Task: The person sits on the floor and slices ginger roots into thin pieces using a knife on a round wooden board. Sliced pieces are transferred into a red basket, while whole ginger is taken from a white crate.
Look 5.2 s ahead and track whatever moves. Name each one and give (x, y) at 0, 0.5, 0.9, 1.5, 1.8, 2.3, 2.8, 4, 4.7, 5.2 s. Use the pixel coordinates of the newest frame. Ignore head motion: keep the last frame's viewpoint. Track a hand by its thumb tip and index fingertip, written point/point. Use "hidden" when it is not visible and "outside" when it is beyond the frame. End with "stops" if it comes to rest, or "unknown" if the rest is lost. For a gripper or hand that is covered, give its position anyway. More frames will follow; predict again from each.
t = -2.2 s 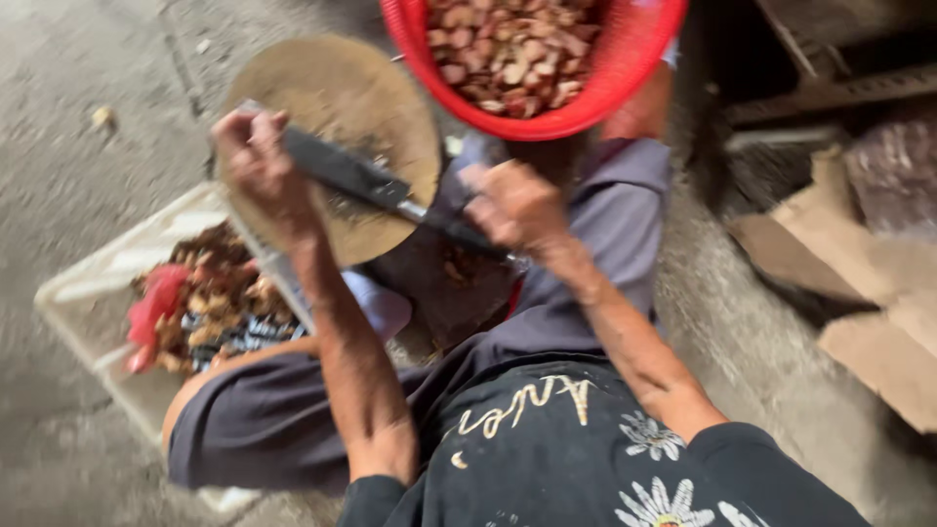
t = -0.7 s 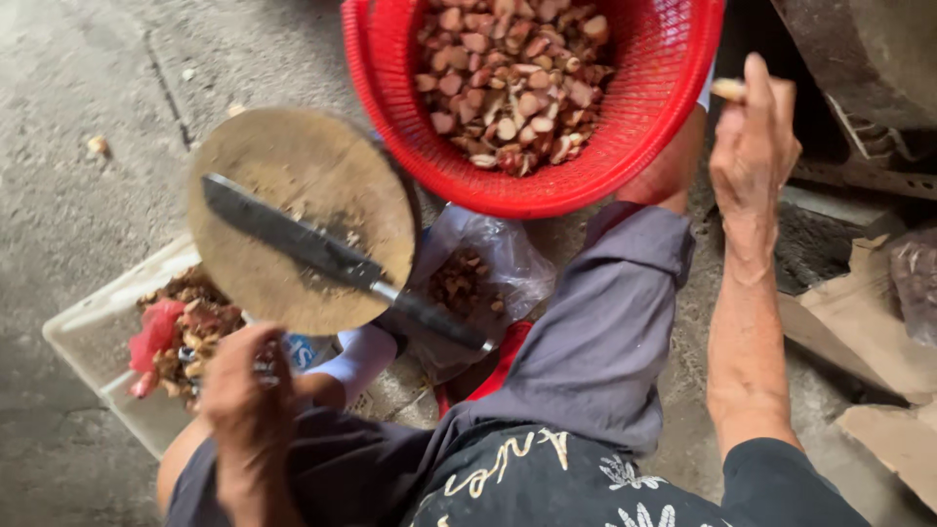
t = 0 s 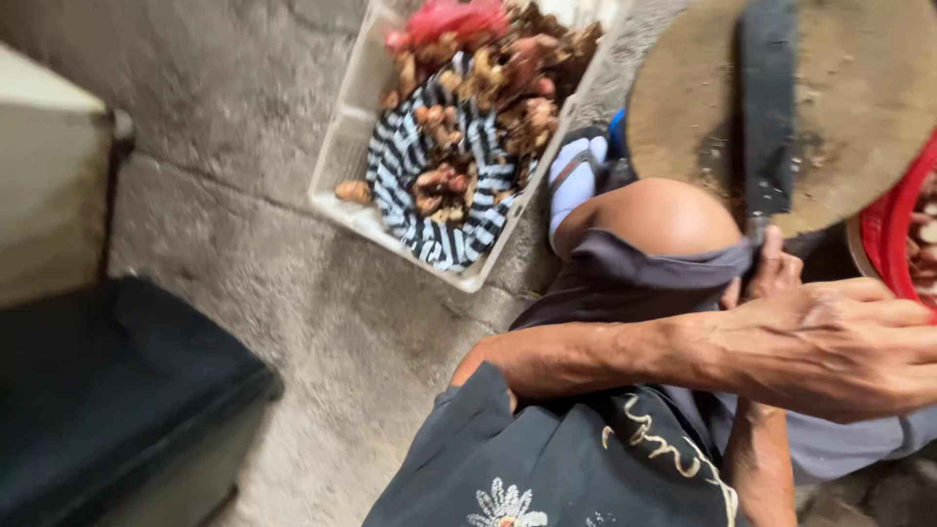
large dark-bladed knife: (767, 164) (787, 165) (782, 168) (793, 183) (791, 171) (773, 172) (775, 198) (846, 179) (770, 178) (761, 175)
pink branched ginger root: hidden (430, 49) (422, 55) (436, 58) (425, 63) (366, 98) (703, 111) (710, 149) stops
left hand: (918, 358)/(930, 327) (406, 42)/(398, 35) (398, 33)/(376, 14) (403, 28)/(394, 19) (396, 71)/(391, 70) (333, 126)/(335, 120) (681, 132)/(662, 104) (686, 197)/(670, 170) stops
right hand: (727, 271)/(777, 222) (762, 287)/(810, 254) (758, 302)/(804, 269) (765, 309)/(812, 288) (759, 302)/(804, 279) (734, 272)/(778, 246) (748, 281)/(776, 251) (763, 263)/(831, 235) (729, 251)/(780, 211) (724, 249)/(771, 209)

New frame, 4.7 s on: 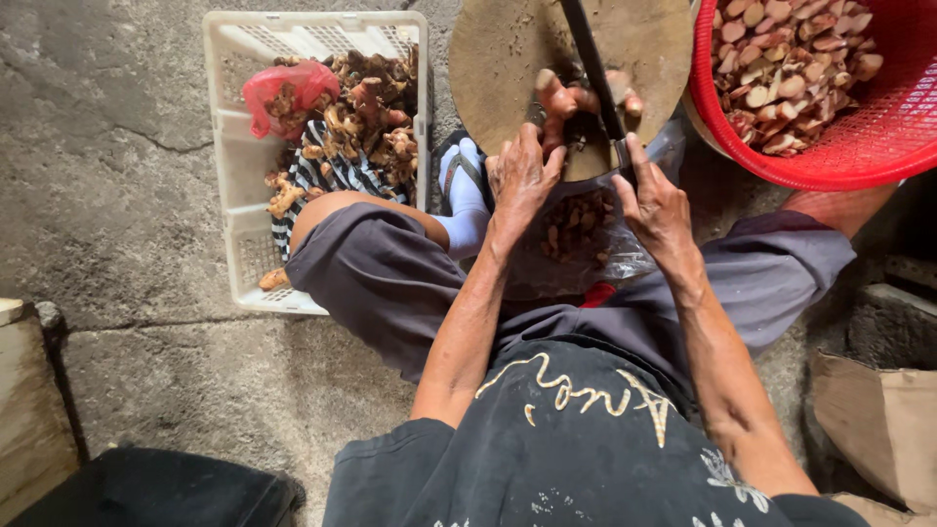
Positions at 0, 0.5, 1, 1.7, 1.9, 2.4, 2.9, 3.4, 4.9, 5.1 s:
large dark-bladed knife: (606, 105) (597, 105) (590, 102) (593, 105) (614, 95) (587, 106) (609, 85) (602, 92) (581, 95) (571, 112)
pink branched ginger root: (561, 104) (560, 106) (559, 105) (559, 106) (557, 104) (553, 113) (546, 117) (550, 113) (541, 113) (538, 112)
left hand: (563, 149)/(539, 134) (565, 152)/(539, 138) (567, 152)/(540, 140) (567, 153)/(541, 143) (567, 149)/(542, 144) (548, 142)/(534, 144) (524, 118)/(511, 119) (535, 111)/(513, 109) (514, 112)/(542, 111) (520, 111)/(534, 105)
right hand: (615, 179)/(634, 128) (609, 179)/(624, 129) (600, 179)/(614, 131) (607, 182)/(621, 133) (621, 185)/(645, 137) (604, 184)/(618, 137) (612, 176)/(637, 127) (608, 177)/(629, 130) (598, 185)/(615, 137) (597, 183)/(604, 134)

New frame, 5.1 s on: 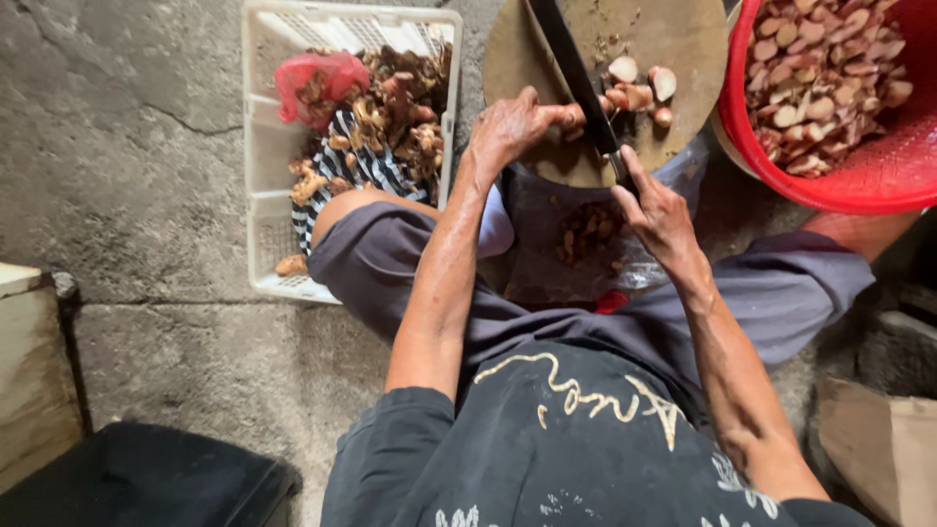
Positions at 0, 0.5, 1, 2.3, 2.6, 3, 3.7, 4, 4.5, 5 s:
large dark-bladed knife: (594, 117) (591, 121) (617, 97) (614, 108) (613, 109) (616, 110) (603, 109) (615, 99) (656, 83) (618, 101)
pink branched ginger root: (561, 116) (560, 118) (562, 116) (593, 124) (590, 119) (585, 126) stops
left hand: (543, 114)/(558, 109) (546, 111)/(537, 118) (543, 111)/(564, 115) (581, 141)/(594, 122) (588, 144)/(589, 121) (568, 146)/(567, 135) (555, 129)/(558, 107) (563, 137)/(562, 118) (570, 140)/(562, 121) (572, 143)/(563, 126)
right hand: (616, 190)/(626, 141) (611, 199)/(622, 152) (616, 194)/(638, 148) (631, 184)/(647, 135) (631, 184)/(647, 134) (637, 170)/(651, 124) (623, 185)/(633, 136) (630, 190)/(649, 140) (656, 176)/(684, 127) (626, 186)/(643, 138)

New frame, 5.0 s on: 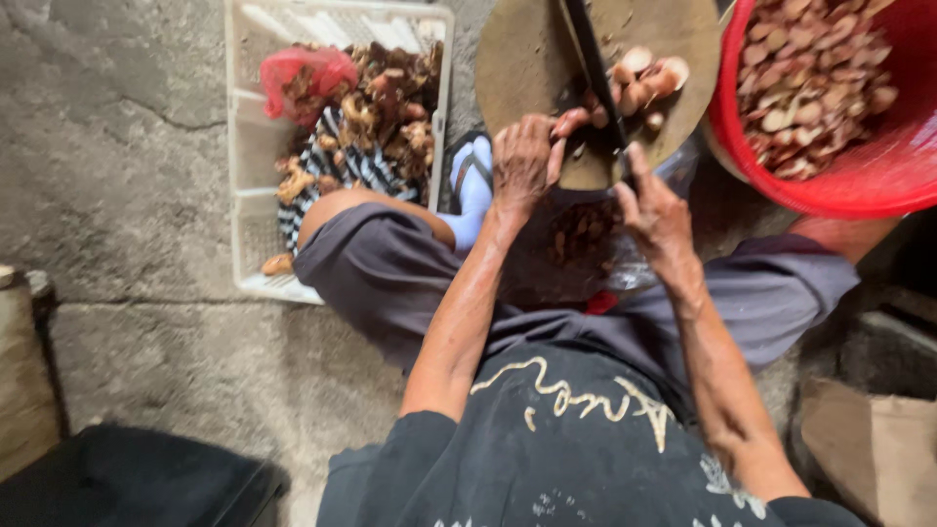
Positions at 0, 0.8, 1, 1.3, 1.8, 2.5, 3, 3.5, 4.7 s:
large dark-bladed knife: (608, 102) (609, 103) (588, 119) (596, 117) (596, 102) (589, 110) (587, 112) (579, 117) (690, 139)
pink branched ginger root: (568, 123) (573, 124) (568, 124) (574, 118) (577, 116) (571, 124) (569, 123) (565, 122) (583, 108)
left hand: (561, 143)/(553, 126) (571, 140)/(560, 121) (567, 141)/(559, 117) (569, 134)/(563, 114) (571, 135)/(564, 114) (558, 141)/(552, 117) (553, 141)/(550, 114) (559, 136)/(558, 109) (576, 120)/(562, 81)
right hand: (614, 187)/(632, 140) (621, 195)/(639, 147) (609, 188)/(620, 143) (618, 184)/(628, 138) (610, 183)/(628, 137) (607, 183)/(619, 136) (607, 191)/(621, 143) (600, 193)/(611, 149) (673, 225)/(708, 185)

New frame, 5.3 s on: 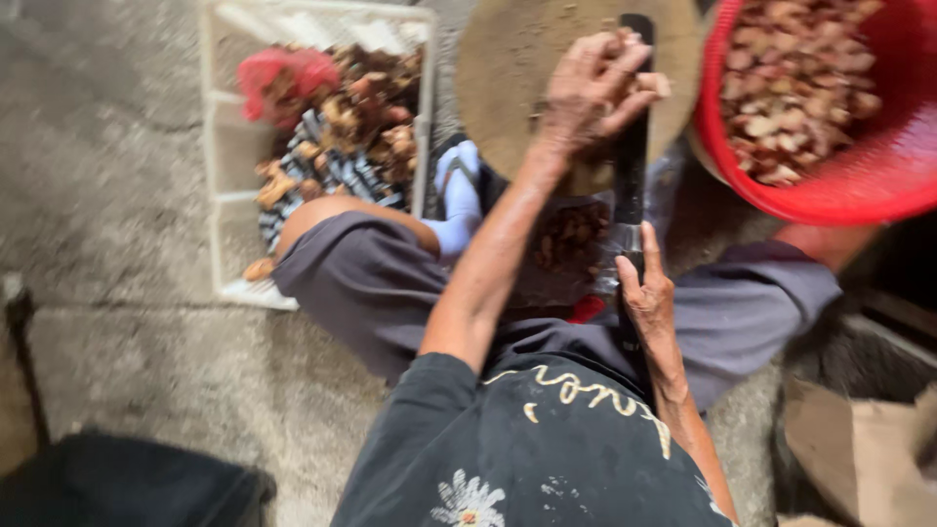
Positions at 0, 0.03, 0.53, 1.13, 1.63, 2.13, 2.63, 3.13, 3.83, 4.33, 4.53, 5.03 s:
large dark-bladed knife: (630, 183) (628, 181) (605, 174) (842, 153) (618, 231) (581, 206) (833, 209) (661, 126) (699, 114) (658, 97) (642, 112) (603, 127)
knobbly tan ginger root: (275, 186) (275, 186) (275, 186) (275, 186) (275, 186) (275, 186) hidden hidden (266, 175) (311, 113) (529, 105) (562, 128)
bunch of pink ginger slices: (630, 73) (628, 69) (608, 72) (778, 89) hidden hidden hidden hidden hidden hidden hidden hidden
small clump of pink ginger slices: hidden hidden hidden (547, 115) (597, 100) (567, 78) hidden hidden hidden hidden hidden hidden
left hand: (656, 96)/(644, 45) (656, 95)/(643, 46) (637, 68)/(617, 29) (740, 32)/(714, 9) (629, 102)/(624, 69) (561, 58)/(567, 50) (856, 115)/(873, 80) (252, 139)/(259, 141) (272, 175)/(273, 180) (293, 146)/(307, 114) (498, 120)/(516, 119) (548, 131)/(549, 126)
right hand: (622, 260)/(651, 223) (620, 258)/(648, 221) (605, 255)/(630, 215) (771, 262)/(829, 234) (627, 302)/(646, 262) (580, 285)/(604, 244) (759, 284)/(820, 259) (673, 224)/(692, 182) (695, 196)/(725, 161) (647, 188)/(680, 149) (630, 197)/(663, 158) (607, 207)/(628, 159)

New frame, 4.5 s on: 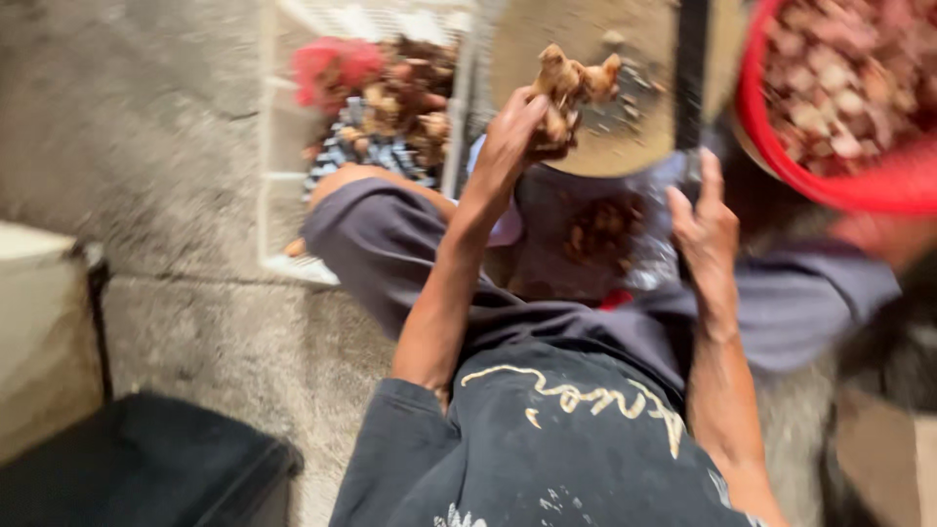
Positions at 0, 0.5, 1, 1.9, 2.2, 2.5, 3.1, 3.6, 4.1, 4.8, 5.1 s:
large dark-bladed knife: (688, 102) (644, 116) (634, 110) (649, 111) (633, 109) (604, 115) (627, 108) (607, 111) (705, 120) (653, 152) (653, 118)
knobbly tan ginger root: (565, 88) (601, 121) (604, 120) (587, 129) (594, 136) (593, 139) (592, 140) (574, 145) (552, 105) (565, 100) (594, 126)
left hand: (534, 105)/(553, 105) (588, 123)/(590, 119) (586, 133)/(586, 126) (580, 131)/(565, 137) (582, 138)/(566, 145) (585, 140)/(568, 148) (582, 134)/(568, 144) (569, 127)/(558, 140) (627, 128)/(629, 87) (566, 129)/(549, 91) (579, 152)/(577, 111)
right hand: (672, 192)/(710, 151) (646, 200)/(670, 149) (643, 198)/(664, 147) (648, 193)/(673, 144) (635, 192)/(661, 142) (619, 191)/(631, 140) (637, 185)/(657, 132) (626, 186)/(638, 137) (690, 207)/(732, 161) (656, 237)/(683, 193) (651, 206)/(682, 159)

